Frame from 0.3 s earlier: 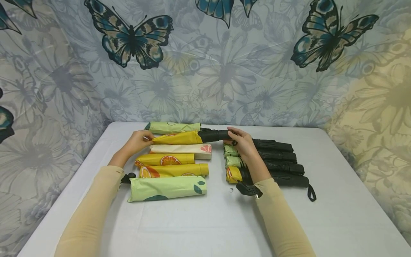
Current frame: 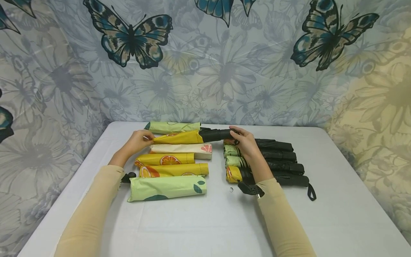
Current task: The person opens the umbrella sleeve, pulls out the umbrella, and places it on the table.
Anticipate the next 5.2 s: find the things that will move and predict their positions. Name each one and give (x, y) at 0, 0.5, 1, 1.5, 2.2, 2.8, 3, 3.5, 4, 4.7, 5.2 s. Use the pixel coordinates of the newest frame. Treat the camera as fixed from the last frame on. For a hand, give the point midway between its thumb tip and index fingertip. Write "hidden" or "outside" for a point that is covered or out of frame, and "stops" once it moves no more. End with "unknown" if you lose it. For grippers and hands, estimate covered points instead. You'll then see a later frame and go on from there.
black folded umbrella with yellow tip: (212, 135) (214, 136) (213, 135) (216, 136) (217, 137) (222, 136) (224, 135) (228, 134) (233, 133) (251, 129) (255, 131)
right hand: (236, 129) (239, 130) (238, 128) (241, 129) (251, 129) (256, 127) (258, 127) (263, 125) (270, 124) (291, 124) (294, 127)

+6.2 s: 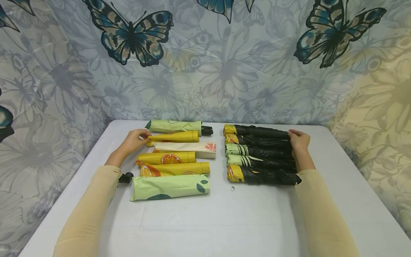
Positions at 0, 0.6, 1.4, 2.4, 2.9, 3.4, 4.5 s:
left hand: (156, 139) (158, 137) (155, 123) (160, 125) (158, 128) (159, 129) unknown
right hand: (296, 130) (295, 127) (247, 120) (217, 129) stops

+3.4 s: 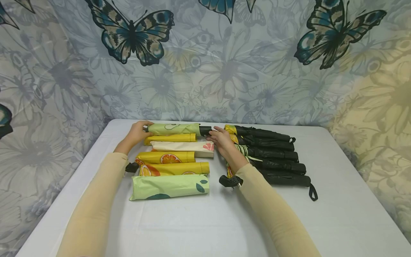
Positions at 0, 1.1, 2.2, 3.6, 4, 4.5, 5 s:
black folded umbrella with green striped tip: (205, 131) (205, 131) (211, 128) (226, 123) (241, 118) (255, 122) (258, 124)
right hand: (217, 129) (216, 129) (229, 124) (265, 114) (280, 113) (294, 119) (298, 121)

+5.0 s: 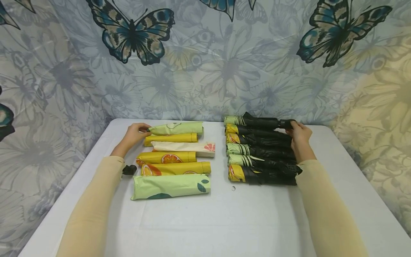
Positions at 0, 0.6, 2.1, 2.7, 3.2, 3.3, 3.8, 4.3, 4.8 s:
light green umbrella sleeve: (177, 128) (176, 129) (188, 131) stops
black folded umbrella with green striped tip: (259, 123) (260, 124) (245, 122) stops
left hand: (156, 130) (156, 130) (188, 106) (198, 108) stops
right hand: (301, 120) (301, 122) (254, 108) (241, 108) unknown

